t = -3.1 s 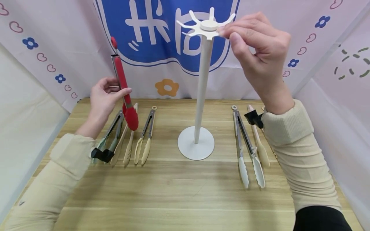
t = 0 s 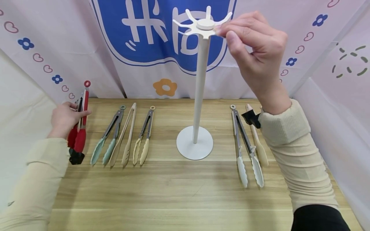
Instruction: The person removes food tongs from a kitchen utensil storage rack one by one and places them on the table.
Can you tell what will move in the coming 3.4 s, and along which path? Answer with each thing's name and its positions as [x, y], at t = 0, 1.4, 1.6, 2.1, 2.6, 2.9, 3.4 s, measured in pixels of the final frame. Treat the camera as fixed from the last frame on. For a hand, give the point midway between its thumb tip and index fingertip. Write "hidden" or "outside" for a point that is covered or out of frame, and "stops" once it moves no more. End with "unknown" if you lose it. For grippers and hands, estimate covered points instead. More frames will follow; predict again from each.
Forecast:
red silicone-tipped tongs: [80, 120] [94, 125] [95, 126] [97, 126] [98, 127] [98, 127] hidden
left hand: [80, 110] [92, 127] stops

